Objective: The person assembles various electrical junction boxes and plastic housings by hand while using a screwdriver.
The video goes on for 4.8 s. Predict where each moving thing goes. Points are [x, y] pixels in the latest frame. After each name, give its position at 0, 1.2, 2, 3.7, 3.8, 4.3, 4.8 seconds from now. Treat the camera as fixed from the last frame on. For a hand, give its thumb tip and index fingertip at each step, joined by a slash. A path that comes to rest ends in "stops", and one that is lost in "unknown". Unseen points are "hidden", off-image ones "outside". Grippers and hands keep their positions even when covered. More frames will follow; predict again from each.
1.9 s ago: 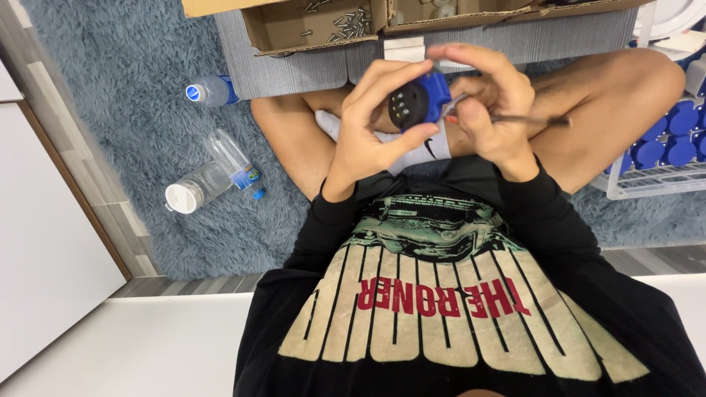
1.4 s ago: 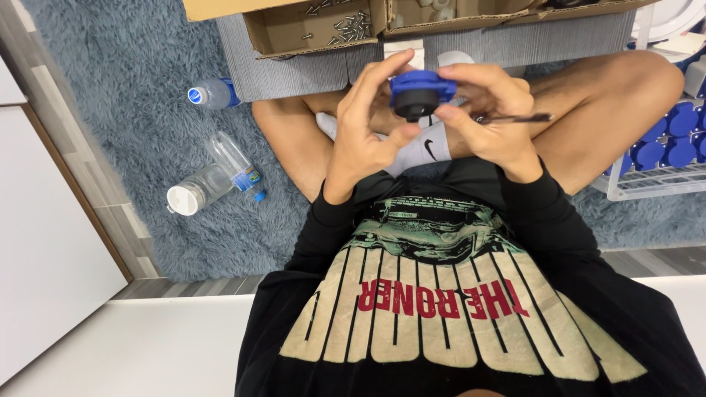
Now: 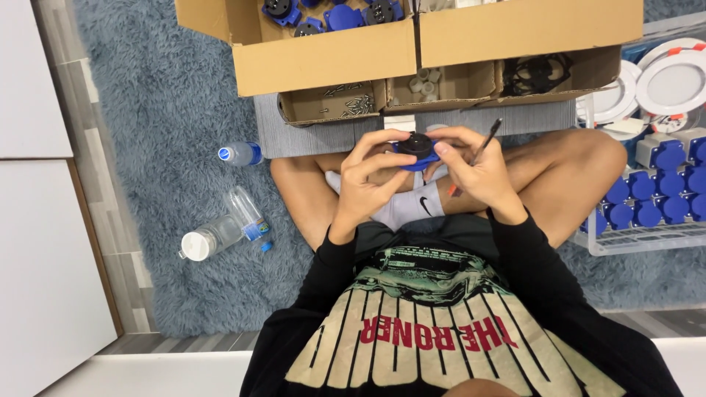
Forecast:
blue socket cap with black insert: [415, 151] [410, 146] [410, 144] hidden [276, 19] hidden hidden
orange-handled screwdriver: [474, 158] [477, 164] [467, 160] [431, 211] [433, 206] [402, 205] [424, 216]
white plastic housing: [399, 124] [399, 124] [399, 124] [399, 124] [399, 124] [392, 137] [407, 147]
left hand: [414, 166]/[416, 158] [410, 157]/[405, 122] [408, 157]/[401, 122] unknown
right hand: [438, 145]/[425, 133] [431, 157]/[429, 134] [431, 150]/[427, 128] [422, 210]/[421, 212] [423, 205]/[425, 209] [402, 206]/[403, 199] [414, 189]/[411, 181]

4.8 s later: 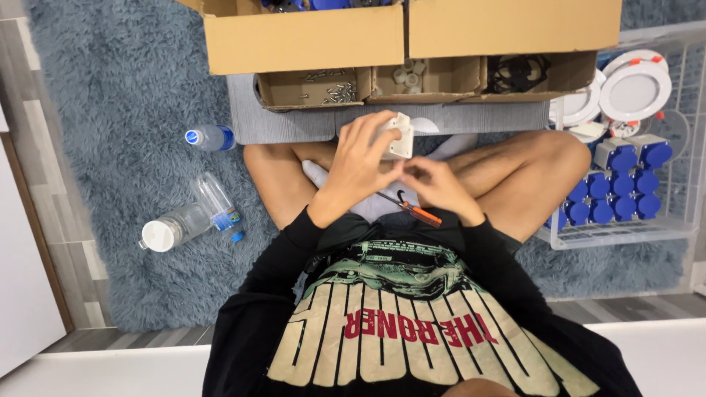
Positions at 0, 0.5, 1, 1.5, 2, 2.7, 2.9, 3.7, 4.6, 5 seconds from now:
white plastic housing: [397, 136] [408, 144] [412, 137] [405, 140] [391, 134] [377, 134] [383, 135] [382, 157] stops
thin grey plastic scraper piece: [426, 126] hidden hidden hidden hidden [426, 129] [449, 139] [451, 146] [430, 159] [427, 157]
left hand: [398, 158]/[399, 137] [415, 174]/[397, 110] [381, 140]/[395, 101] [379, 145]/[389, 112] [358, 140]/[371, 113] [347, 148]/[361, 106] [365, 156]/[367, 109] [412, 196]/[362, 128] [416, 177]/[374, 134] [412, 169]/[370, 135]
right hand: [399, 179]/[396, 171] [416, 164]/[436, 115] [402, 164]/[443, 122] [400, 161]/[437, 127] [416, 163]/[435, 128] [442, 135]/[444, 134] [456, 140]/[456, 129] [455, 144]/[436, 140] [422, 164]/[417, 159] [418, 161]/[412, 156]

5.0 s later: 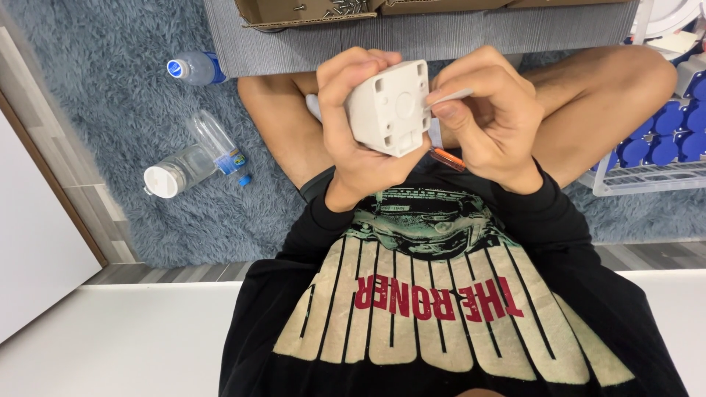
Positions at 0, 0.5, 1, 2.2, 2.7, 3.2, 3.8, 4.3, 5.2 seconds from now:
white plastic housing: [389, 107] [388, 104] [391, 105] [392, 108] [405, 117] [407, 119] [410, 122] [411, 119] [414, 125]
thin grey plastic scraper piece: [452, 97] [450, 90] [451, 87] [444, 100] [477, 78] [473, 84] [476, 81] [477, 76] [459, 97]
left hand: [431, 115]/[375, 69] [424, 114]/[374, 69] [422, 116]/[376, 65] [425, 120]/[380, 70] [427, 139]/[396, 73] [430, 142]/[398, 73] [436, 137]/[399, 81] [434, 130]/[400, 79] [444, 137]/[406, 89]
right hand: [440, 104]/[433, 95] [440, 102]/[433, 94] [441, 99]/[435, 91] [432, 106]/[429, 100] [464, 85]/[461, 77] [466, 90]/[461, 84] [464, 89]/[469, 79] [462, 85]/[468, 77] [468, 94]/[473, 74]

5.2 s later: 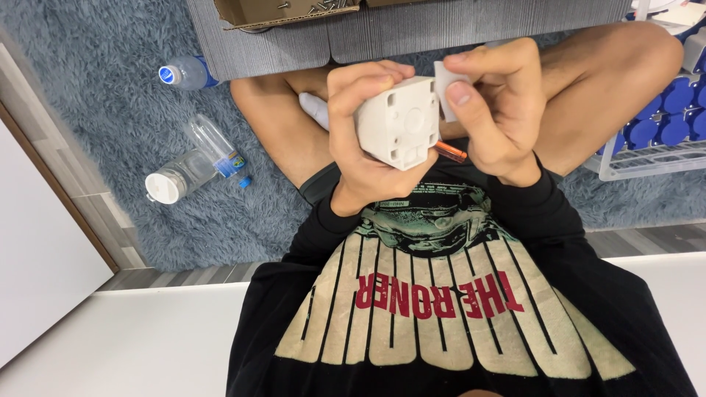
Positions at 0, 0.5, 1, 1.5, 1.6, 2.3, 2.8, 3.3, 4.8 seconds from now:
thin grey plastic scraper piece: [448, 88] [439, 91] [430, 79] [424, 81] [429, 78] hidden hidden hidden hidden
left hand: [433, 131]/[388, 85] [437, 126]/[394, 87] [435, 121]/[392, 81] [430, 118]/[389, 77] [431, 119]/[390, 74] [443, 120]/[386, 73] [432, 141]/[404, 72] [427, 145]/[405, 75] [428, 135]/[407, 71]
right hand: [457, 85]/[461, 64] [455, 90]/[456, 78] [445, 85]/[442, 70] [438, 89]/[433, 77] [445, 83]/[443, 70] [419, 116]/[409, 107] [422, 125]/[402, 115] [426, 124]/[406, 115] [422, 112]/[406, 105]

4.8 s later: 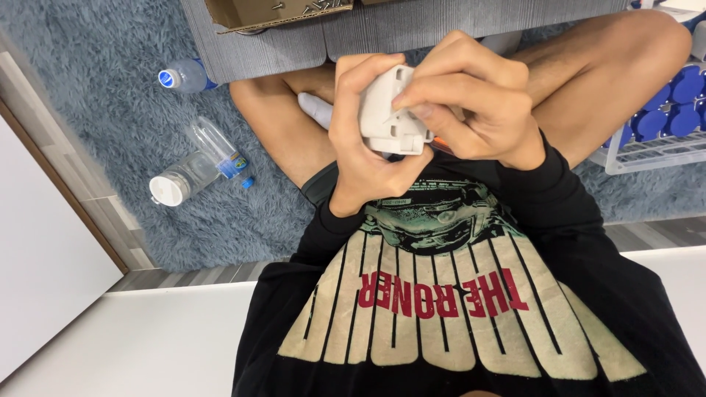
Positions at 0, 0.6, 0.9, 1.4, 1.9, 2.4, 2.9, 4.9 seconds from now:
white plastic housing: [390, 110] [388, 108] [386, 109] [388, 110] [395, 107] [410, 103] [398, 89] hidden
thin grey plastic scraper piece: hidden hidden hidden hidden hidden [442, 34] outside outside
left hand: [422, 130]/[397, 65] [418, 129]/[395, 63] [417, 129]/[394, 64] [420, 129]/[394, 64] [423, 129]/[399, 64] [432, 133]/[405, 60] [411, 115]/[382, 39] [397, 70]/[388, 48]
right hand: [414, 106]/[398, 100] [411, 105]/[397, 98] [412, 107]/[397, 100] [409, 110]/[397, 101] [419, 102]/[410, 95] [448, 30]/[442, 29] [448, 48]/[439, 27] outside

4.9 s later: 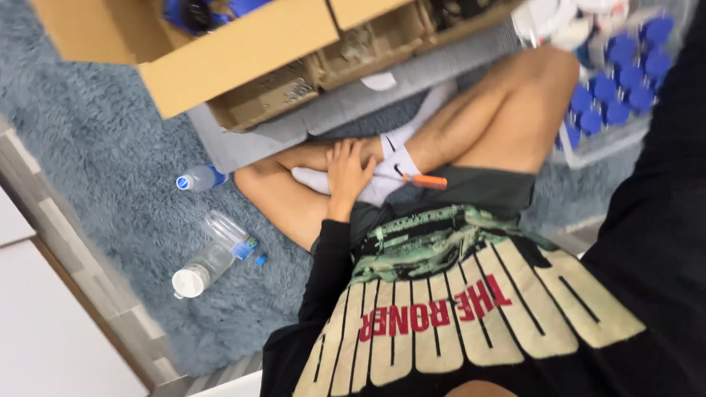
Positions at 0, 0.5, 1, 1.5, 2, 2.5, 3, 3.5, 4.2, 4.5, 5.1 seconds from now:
assembled white socket box with blue cap: [613, 46] [613, 45] [613, 44] [613, 43] [431, 106] [352, 119] [350, 124] stops
left hand: [374, 161]/[365, 146] [360, 133]/[347, 124] [356, 141]/[344, 130] [374, 143]/[365, 133] [385, 140]/[385, 118] [345, 124]/[347, 108] [355, 126]/[340, 128] [352, 121]/[340, 116] [358, 125]/[351, 113] [344, 123]/[352, 114] [346, 122]/[346, 112]

